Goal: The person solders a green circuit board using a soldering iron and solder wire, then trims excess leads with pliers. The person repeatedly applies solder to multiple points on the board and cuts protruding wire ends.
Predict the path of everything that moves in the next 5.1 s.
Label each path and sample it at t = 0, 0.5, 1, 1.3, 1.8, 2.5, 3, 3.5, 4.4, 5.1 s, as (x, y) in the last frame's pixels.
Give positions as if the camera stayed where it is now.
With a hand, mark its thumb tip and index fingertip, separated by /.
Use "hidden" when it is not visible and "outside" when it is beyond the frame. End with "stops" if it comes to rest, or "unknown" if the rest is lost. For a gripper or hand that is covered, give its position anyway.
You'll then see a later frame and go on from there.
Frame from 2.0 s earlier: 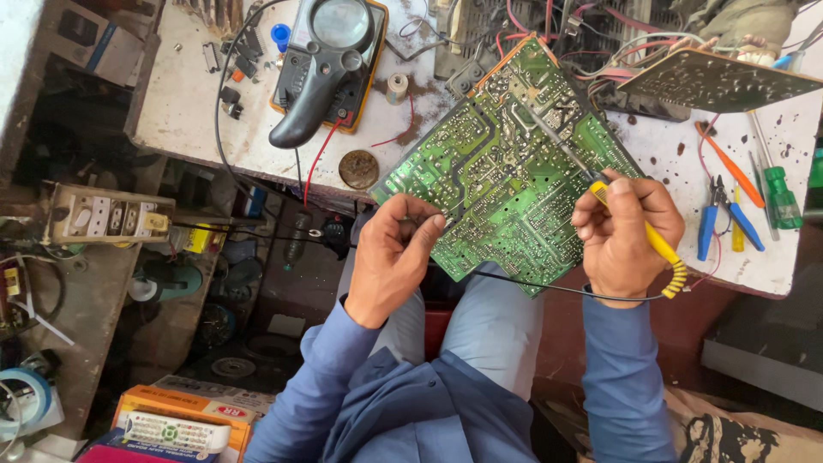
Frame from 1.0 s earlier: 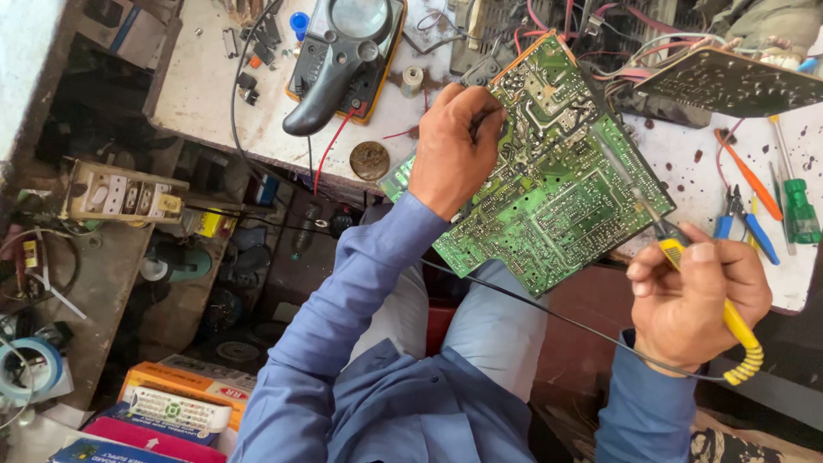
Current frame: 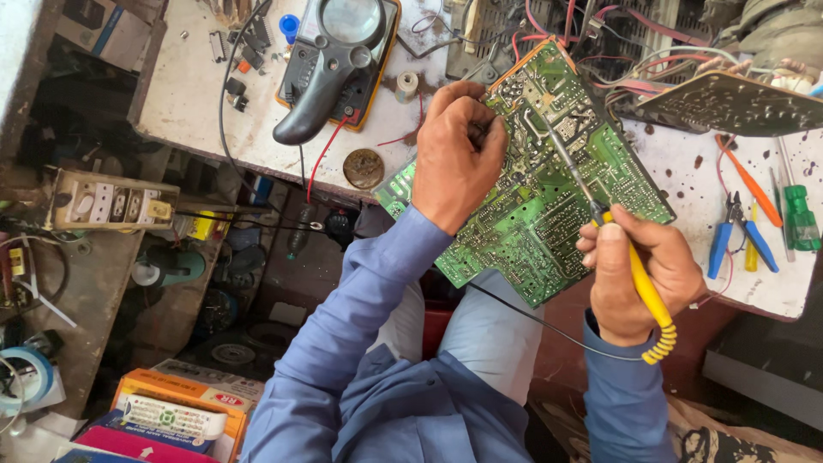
yellow-handled soldering iron: (607, 221) (584, 206) (580, 203) (575, 201) (596, 203) (587, 208) (584, 203) (592, 202) (580, 207) (562, 212)
left hand: (498, 119)/(486, 117) (497, 118)/(487, 118) (498, 121)/(486, 120) (497, 120)/(484, 119) (499, 121)/(485, 121) (500, 127)/(491, 124) (498, 129)/(505, 111) (493, 129)/(512, 110) (495, 128)/(492, 117) (494, 128)/(491, 116)
right hand: (615, 226)/(615, 218) (587, 210)/(593, 195) (583, 205)/(589, 195) (578, 203)/(587, 193) (601, 206)/(602, 198) (593, 212)/(596, 202) (590, 205)/(595, 197) (597, 205)/(600, 197) (587, 209)/(591, 200) (564, 212)/(574, 200)

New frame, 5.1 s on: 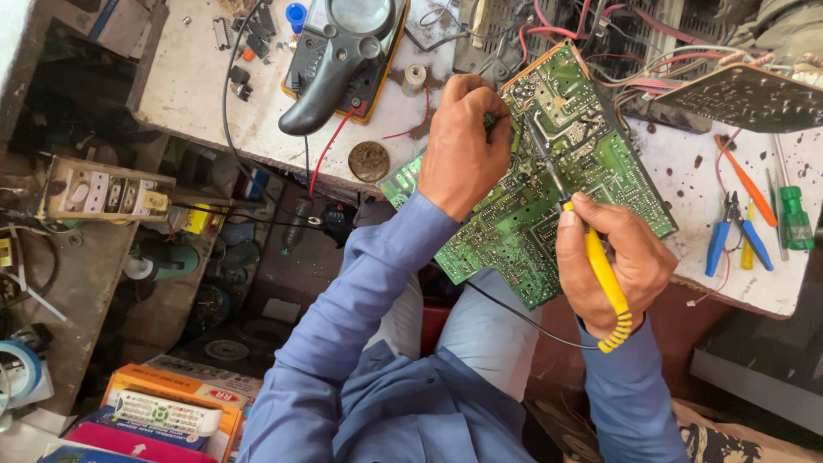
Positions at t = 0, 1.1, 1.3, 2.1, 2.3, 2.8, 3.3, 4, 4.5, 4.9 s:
yellow-handled soldering iron: (571, 210) (576, 211) (597, 217) (578, 215) (584, 217) (585, 220) (589, 223) (578, 219) (572, 216) (569, 213)
right hand: (573, 209)/(583, 198) (581, 213)/(589, 203) (599, 218)/(603, 214) (581, 218)/(589, 207) (587, 220)/(593, 214) (587, 223)/(595, 216) (592, 226)/(600, 220) (582, 224)/(591, 214) (574, 221)/(586, 210) (570, 217)/(583, 204)

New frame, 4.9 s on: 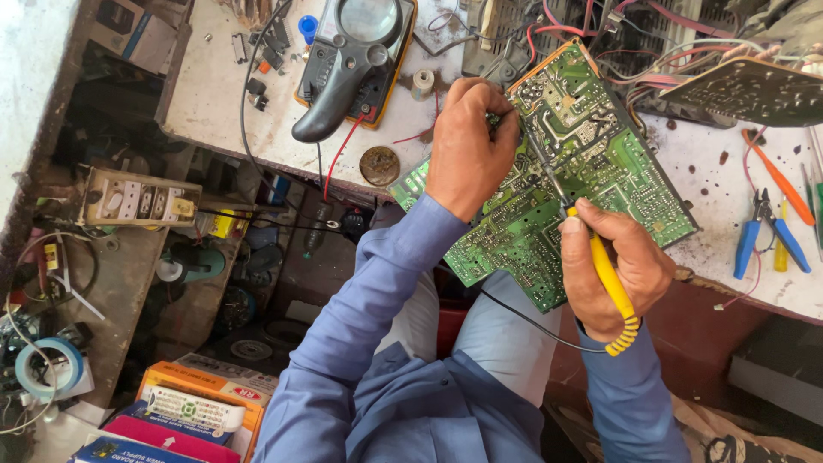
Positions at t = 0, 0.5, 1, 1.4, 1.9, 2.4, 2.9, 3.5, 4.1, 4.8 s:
yellow-handled soldering iron: (574, 213) (562, 212) (576, 213) (601, 229) (548, 247) (268, 285) (197, 115) (221, 98) (221, 88) (221, 88)
blue-handled cutting pliers: (765, 226) (765, 226) (765, 226) (765, 226) (765, 226) (765, 226) (762, 237) (789, 231) (540, 162) (528, 148)
green circuit board: (553, 179) (553, 178) (551, 179) (552, 180) (546, 181) (546, 181) (546, 181) (546, 181) (542, 173) (538, 171)
thin solder wire: (519, 114) (520, 115) (519, 115) (522, 116) (479, 157) (436, 197) (436, 197) (436, 197) hidden hidden
left hand: (511, 116)/(499, 109) (509, 118)/(499, 110) (509, 117)/(500, 108) (510, 119)/(502, 110) (485, 178)/(472, 161) (289, 330)/(285, 312) (200, 154)/(183, 139) (224, 126)/(200, 106) (488, 144)/(474, 126) (484, 124)/(474, 118)
right hand: (575, 218)/(587, 204) (561, 216)/(570, 205) (578, 219)/(586, 207) (602, 240)/(608, 230) (532, 273)/(555, 254) (336, 362)/(343, 308) (740, 263)/(761, 252) (754, 251)/(780, 237) (531, 170)/(545, 135) (521, 159)/(532, 127)

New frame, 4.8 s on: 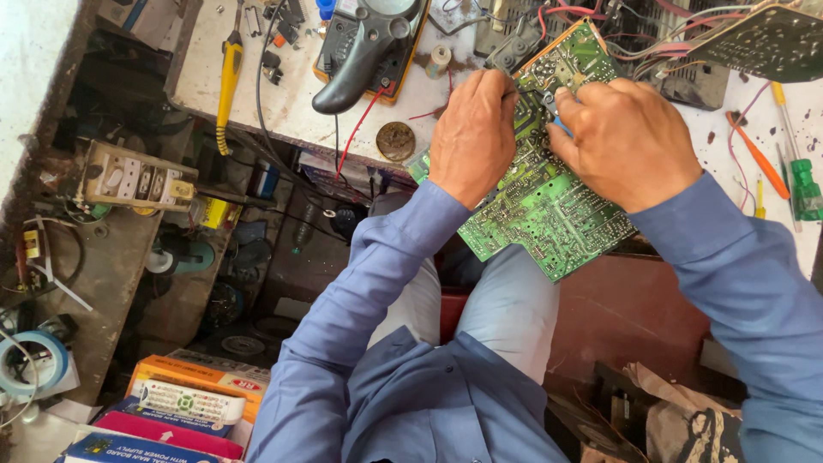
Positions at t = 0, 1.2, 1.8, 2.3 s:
blue-handled cutting pliers: (561, 120) (715, 174) (799, 231) outside
green circuit board: (553, 154) (566, 164) stops
thin solder wire: hidden (458, 108) (432, 231) (467, 302)
left hand: (514, 98)/(505, 92) (471, 111)/(463, 108) (452, 241)/(443, 236) (470, 339)/(487, 328)
right hand: (550, 133)/(562, 102) (686, 182)/(709, 151) (767, 235)/(789, 223) (566, 349)/(573, 330)

